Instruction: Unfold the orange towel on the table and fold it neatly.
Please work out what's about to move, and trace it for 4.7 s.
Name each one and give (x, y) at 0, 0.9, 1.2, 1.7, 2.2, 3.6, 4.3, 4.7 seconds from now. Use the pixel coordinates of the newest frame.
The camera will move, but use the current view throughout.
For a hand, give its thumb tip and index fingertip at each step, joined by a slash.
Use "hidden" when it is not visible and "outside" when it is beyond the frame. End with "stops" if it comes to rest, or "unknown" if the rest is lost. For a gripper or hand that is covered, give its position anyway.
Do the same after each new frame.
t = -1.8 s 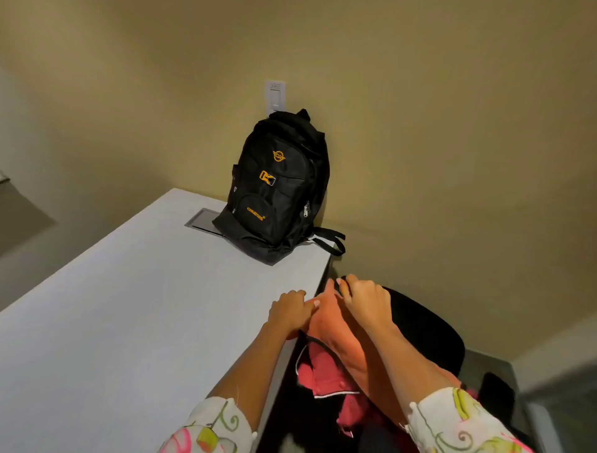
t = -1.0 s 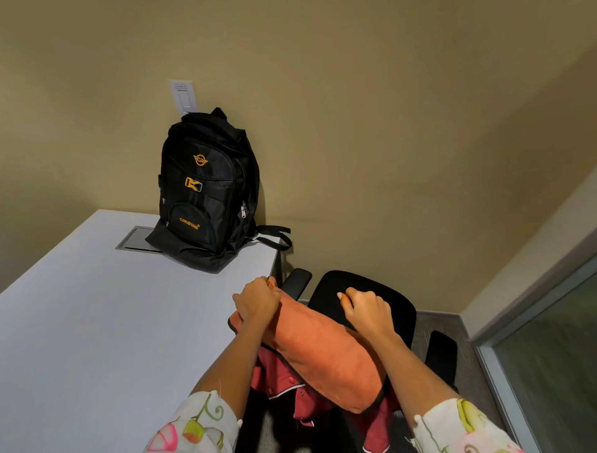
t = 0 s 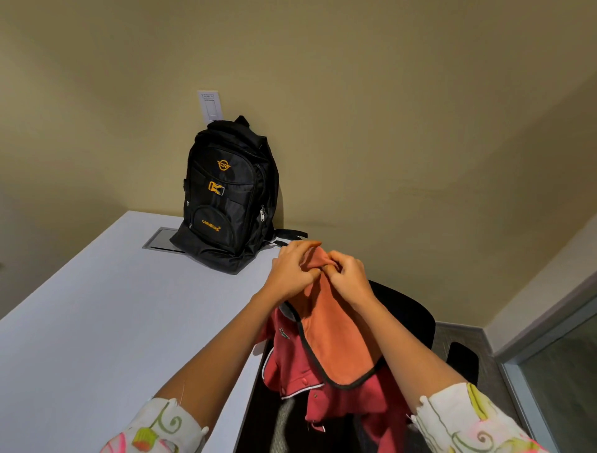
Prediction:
orange and grey towel: (328, 318) (281, 266) (282, 267) (267, 263) (199, 245) outside outside outside
red polo shirt: (322, 392) (333, 368) (335, 367) (335, 354) (285, 305) outside outside outside
left hand: (319, 269)/(320, 246) (254, 225)/(256, 224) (256, 227)/(258, 226) (236, 216)/(238, 232) (173, 202)/(178, 209) outside outside outside
right hand: (324, 266)/(322, 270) (323, 330)/(332, 329) (327, 328)/(337, 323) (310, 292)/(322, 290) (235, 233)/(248, 231) outside outside outside

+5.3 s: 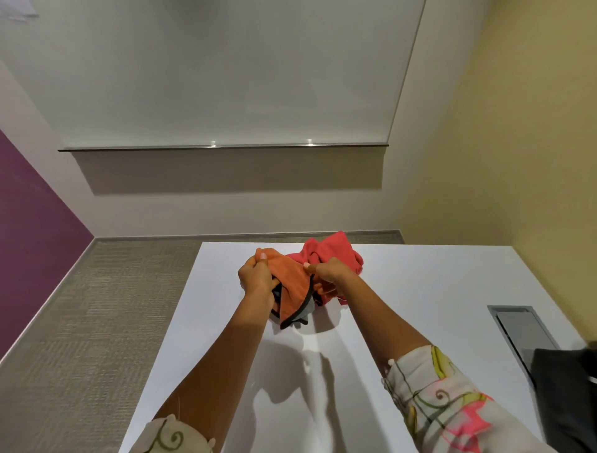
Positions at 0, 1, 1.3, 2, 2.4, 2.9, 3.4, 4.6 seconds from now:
orange and grey towel: (289, 285) (297, 357) (296, 350) (319, 326) (304, 423) outside outside outside
left hand: (262, 255)/(265, 255) (294, 289)/(291, 275) (275, 275)/(267, 282) (237, 290)/(239, 283) (203, 449)/(223, 450) outside outside (293, 394)/(292, 367)
right hand: (304, 267)/(315, 279) (289, 286)/(288, 284) (342, 310)/(344, 300) (453, 302)/(433, 289) (439, 436)/(419, 428) outside outside (298, 387)/(306, 364)

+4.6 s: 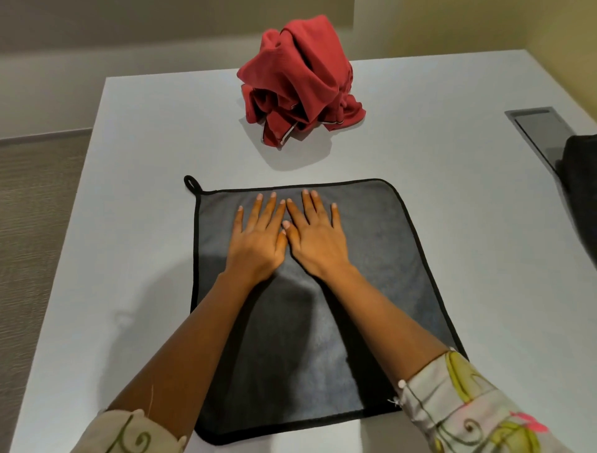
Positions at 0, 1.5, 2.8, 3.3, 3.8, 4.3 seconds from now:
orange and grey towel: (312, 299) (312, 299) (313, 273) (312, 236) stops
left hand: (284, 230)/(278, 203) (342, 422)/(326, 368) (222, 282)/(223, 273) (213, 193)/(210, 188) (220, 191)/(219, 176) (299, 235)/(283, 200)
right hand: (291, 221)/(296, 196) (354, 344)/(350, 315) (427, 254)/(426, 253) (405, 177)/(409, 185) (392, 174)/(407, 173) (318, 218)/(326, 195)

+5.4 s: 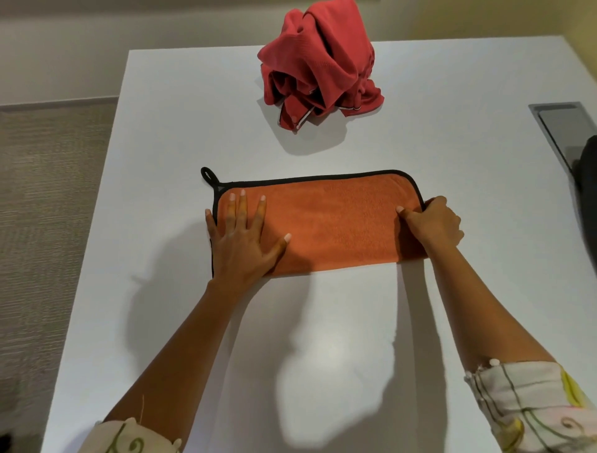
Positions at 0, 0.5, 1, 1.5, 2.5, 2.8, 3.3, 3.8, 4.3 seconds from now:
orange and grey towel: (317, 222) (322, 223) (286, 230) (263, 225) (268, 226) (268, 226) (268, 226) (298, 241) (272, 239)
left hand: (285, 236)/(259, 198) (288, 242)/(261, 204) (263, 203)/(269, 210) (243, 208)/(242, 193) (264, 231)/(255, 203) (270, 233)/(258, 202) (302, 247)/(283, 214) (306, 250)/(299, 219) (281, 253)/(262, 214)
right hand: (400, 207)/(427, 210) (407, 210)/(415, 203) (315, 202)/(324, 181) (272, 210)/(269, 204) (277, 206)/(296, 179) (277, 206)/(298, 178) (311, 217)/(332, 191) (313, 223)/(322, 223) (267, 221)/(280, 210)

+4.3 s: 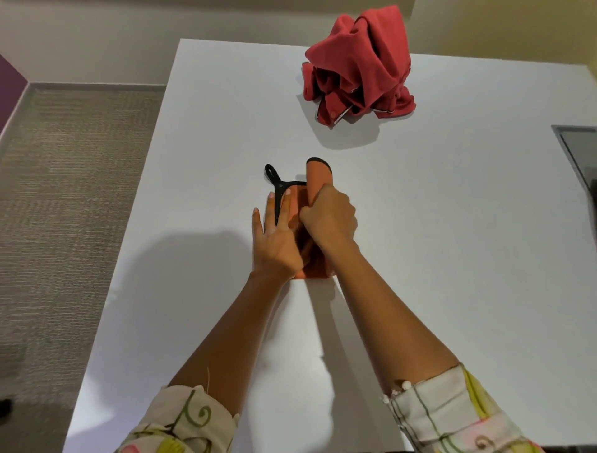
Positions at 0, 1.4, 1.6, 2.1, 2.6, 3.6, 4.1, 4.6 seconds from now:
orange and grey towel: (308, 221) (292, 237) (295, 232) (295, 231) (302, 233) (376, 195) (504, 101) (550, 60)
left hand: (313, 235)/(299, 198) (279, 225)/(281, 195) (272, 215)/(282, 175) (298, 236)/(284, 207) (298, 241)/(285, 212) (331, 186)/(323, 180) (444, 94)/(433, 107) (489, 55)/(481, 73)
right hand: (307, 202)/(319, 194) (301, 211)/(296, 191) (316, 225)/(327, 209) (301, 216)/(304, 196) (311, 223)/(315, 206) (415, 204)/(412, 183) (538, 117)/(539, 110) (564, 82)/(579, 73)

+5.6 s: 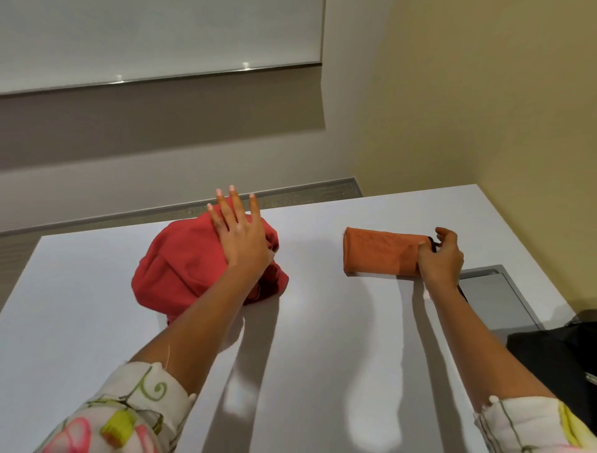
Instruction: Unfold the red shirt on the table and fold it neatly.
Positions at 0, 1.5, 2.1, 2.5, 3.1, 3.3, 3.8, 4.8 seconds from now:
red polo shirt: (203, 262) outside (150, 414) (74, 396) outside outside outside outside
left hand: (273, 252)/(247, 196) outside/(76, 426) outside outside unknown
right hand: (426, 244)/(438, 230) (124, 428)/(110, 425) outside outside/(47, 296) unknown

